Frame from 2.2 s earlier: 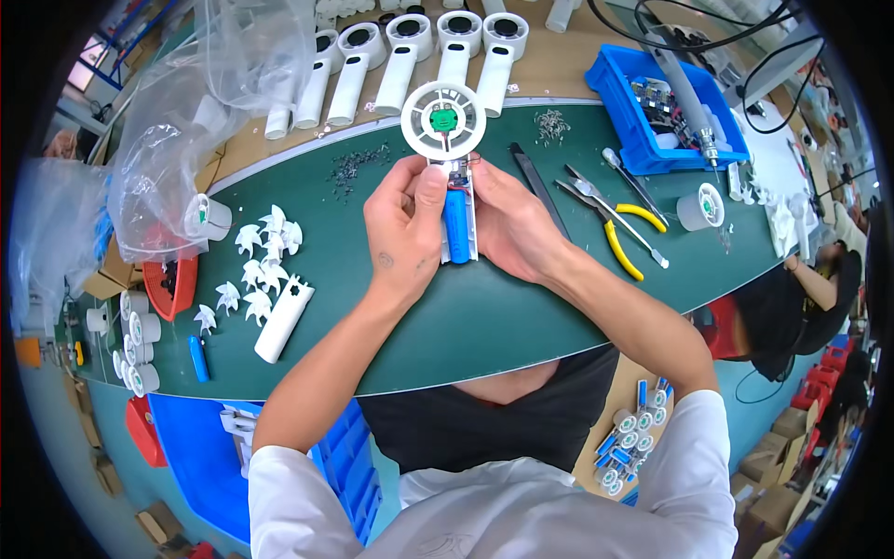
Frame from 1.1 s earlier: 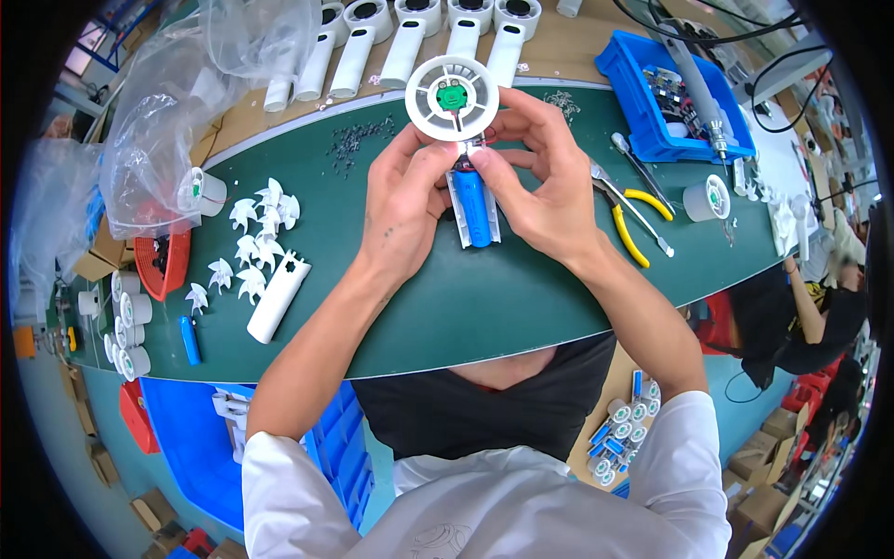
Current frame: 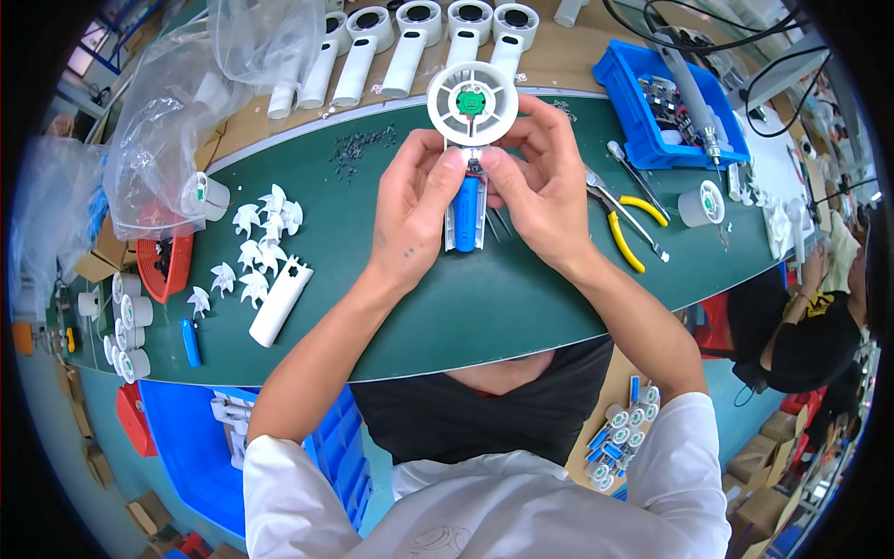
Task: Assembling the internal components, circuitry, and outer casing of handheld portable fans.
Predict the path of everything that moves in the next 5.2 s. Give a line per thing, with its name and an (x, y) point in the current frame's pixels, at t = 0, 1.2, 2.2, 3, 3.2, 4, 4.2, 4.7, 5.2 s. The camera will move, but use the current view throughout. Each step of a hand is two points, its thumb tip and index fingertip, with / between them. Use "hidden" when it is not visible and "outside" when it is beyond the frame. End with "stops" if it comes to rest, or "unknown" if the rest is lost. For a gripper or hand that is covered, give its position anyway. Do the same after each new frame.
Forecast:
white fan casing with blue battery: (469, 175) (465, 168) (478, 172) (528, 143) (526, 144) (493, 170) (492, 171) (488, 179) (471, 185)
white cylindrical motor module with green board: (471, 103) (460, 97) (484, 102) (491, 127) (491, 126) (494, 93) (493, 95) (487, 108) (462, 117)
left hand: (455, 145)/(468, 142) (439, 139)/(465, 136) (473, 147)/(476, 148) (464, 172)/(452, 146) (463, 171)/(454, 148) (477, 160)/(511, 158) (479, 160)/(511, 161) (477, 168)/(501, 155) (447, 156)/(490, 156)
right hand: (484, 156)/(507, 99) (481, 150)/(494, 96) (515, 124)/(511, 88) (523, 195)/(541, 78) (525, 194)/(543, 78) (541, 108)/(492, 73) (541, 108)/(493, 69) (536, 125)/(505, 64) (529, 135)/(488, 79)

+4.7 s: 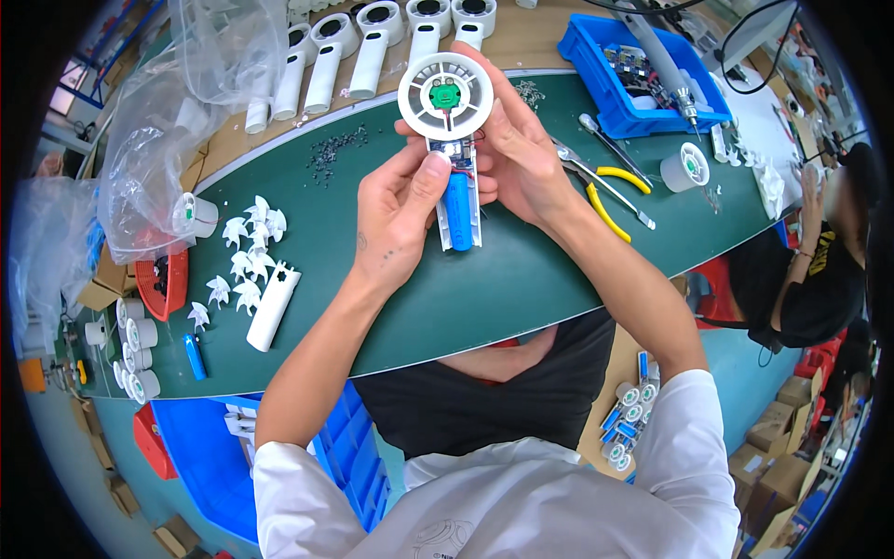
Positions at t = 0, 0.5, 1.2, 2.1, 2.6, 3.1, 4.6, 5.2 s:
white fan casing with blue battery: (454, 165) (436, 173) (318, 558) (311, 533) outside (258, 535) (395, 193) (419, 213)
white cylindrical motor module with green board: (444, 96) (419, 108) hidden hidden hidden hidden (380, 135) (419, 156)
left hand: (440, 155)/(466, 140) (406, 147)/(454, 142) unknown
right hand: (491, 105)/(459, 51) (484, 115)/(445, 68) (487, 83)/(435, 61) (478, 80)/(437, 67) (481, 84)/(442, 70) (465, 86)/(432, 70) (444, 160)/(449, 144) (476, 107)/(411, 123)

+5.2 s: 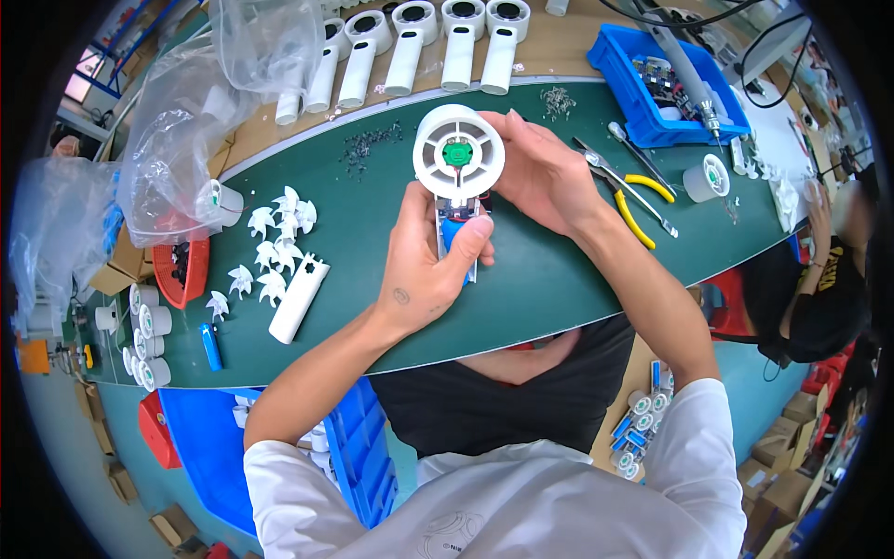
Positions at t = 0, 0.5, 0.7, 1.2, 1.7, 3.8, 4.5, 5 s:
white fan casing with blue battery: (457, 210) (465, 217) (467, 217) (477, 223) (481, 301) (340, 296) (473, 179) (481, 176)
white cylindrical motor module with green board: (458, 154) (466, 160) (469, 161) (482, 167) hidden hidden (432, 118) (435, 118)
left hand: (489, 221)/(468, 184) (486, 232)/(473, 186) (487, 234)/(479, 190) (494, 242)/(487, 195) (551, 206)/(533, 112) (299, 248)/(229, 152) (469, 170)/(415, 64) (473, 172)/(414, 65)
right hand: (517, 109)/(451, 120) (514, 124)/(446, 124) (517, 117)/(444, 118) (521, 105)/(441, 116) (502, 129)/(444, 135) (482, 177)/(430, 246) (491, 147)/(440, 180) (495, 147)/(451, 182)

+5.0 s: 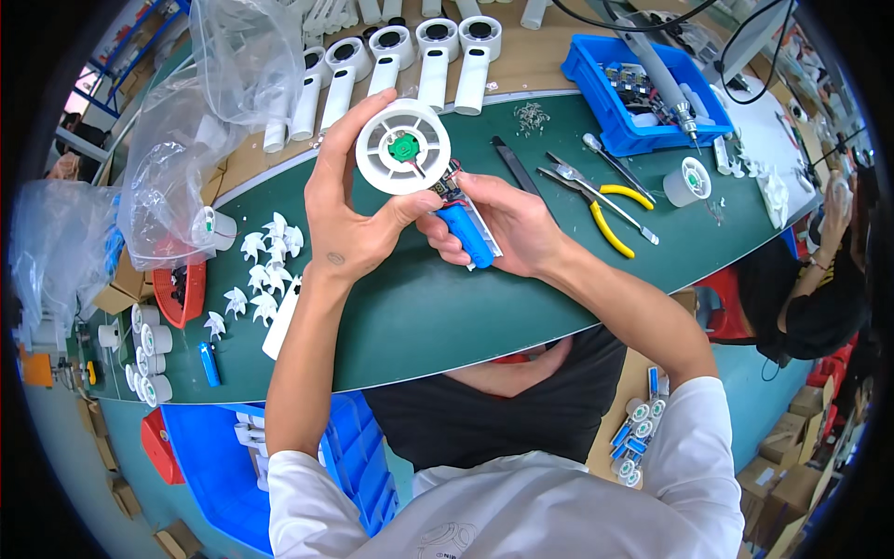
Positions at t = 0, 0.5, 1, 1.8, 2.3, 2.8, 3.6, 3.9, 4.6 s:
white fan casing with blue battery: (450, 200) (444, 157) (432, 192) (436, 183) (422, 176) (471, 208) (460, 266) (463, 297) (445, 306)
white cylindrical motor module with green board: (404, 147) hidden hidden hidden hidden (467, 157) (484, 220) (493, 254) (466, 257)
flat metal pry tool: (609, 204) (609, 204) (609, 204) (609, 204) (609, 204) (595, 193) (583, 185) (631, 290) (608, 164)
left hand: (442, 196)/(380, 97) (420, 180)/(365, 93) (346, 135)/(401, 106) (348, 137)/(410, 119) (406, 169)/(432, 148) (492, 227)/(478, 190) (484, 284)/(467, 246) (485, 298)/(477, 262) (488, 304)/(467, 220)
right hand: (464, 170)/(424, 206) (445, 193)/(438, 147) (421, 235)/(441, 160) (428, 221)/(445, 159) (449, 195)/(445, 159) (601, 216)/(606, 200) (613, 195)/(617, 193) (660, 286)/(647, 265) (642, 186)/(640, 182)

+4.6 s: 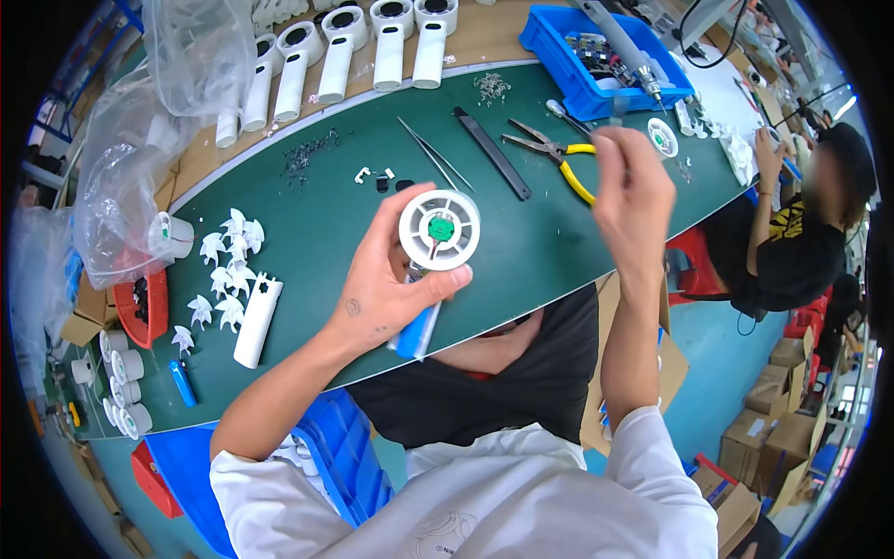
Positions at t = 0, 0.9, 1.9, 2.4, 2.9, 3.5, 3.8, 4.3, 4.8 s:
white fan casing with blue battery: (423, 284) (482, 300) (429, 288) (446, 296) (435, 237) (403, 217) (412, 220) (413, 228) (416, 234)
white cylindrical motor module with green board: (440, 229) (446, 252) (436, 236) (461, 248) (465, 189) (430, 173) (431, 168) (430, 176) (438, 183)
flat metal pry tool: (580, 124) (573, 156) stops
metal tweezers: (436, 154) (436, 154) (436, 154) (529, 106) (598, 227) (488, 251) (452, 243) (451, 243) (446, 239)
left hand: (470, 275)/(436, 192) (453, 294)/(458, 211) (412, 273)/(436, 185) (454, 317)/(402, 293) (450, 253)/(439, 239) (427, 230)/(401, 205) (432, 237)/(422, 218) (432, 243)/(429, 234) (435, 247)/(431, 240)
right hand: (616, 144)/(613, 141) (498, 286)/(472, 226) (489, 179)/(492, 151) (524, 137)/(520, 116) (617, 253)/(605, 212) (496, 257)/(472, 249) (463, 258)/(445, 263) (456, 261)/(448, 254) (456, 253)/(452, 246)

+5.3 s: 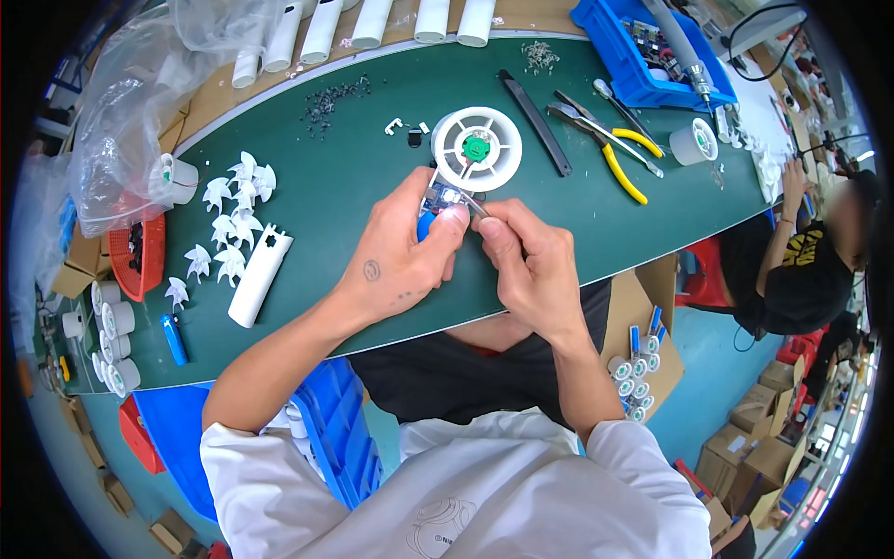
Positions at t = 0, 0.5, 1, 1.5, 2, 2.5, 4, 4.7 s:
white fan casing with blue battery: (448, 198) (440, 187) (450, 205) (511, 258) (539, 249) (558, 230) (539, 230) (519, 238)
white cylindrical motor module with green board: (476, 148) (460, 133) (464, 139) (480, 209) (445, 161) (383, 162) hidden hidden
white cylindrical motor module with green board: (175, 179) (175, 179) (175, 179) (175, 179) (175, 179) (175, 179) (183, 176) (422, 181)
metal tweezers: (475, 207) (532, 220) (605, 175) stops
left hand: (465, 212)/(458, 212) (461, 207)/(460, 201) (468, 228)/(480, 198) (487, 250)/(483, 171) (423, 194)/(420, 125) (412, 190)/(379, 115) (191, 176)/(157, 159) (380, 224)/(459, 175)
right hand: (484, 222)/(479, 222) (543, 232)/(533, 230) (509, 191)/(517, 94) (522, 216)/(510, 170) (561, 207)/(536, 165) (591, 181)/(559, 148) (578, 180)/(542, 151) (557, 218)/(552, 171)

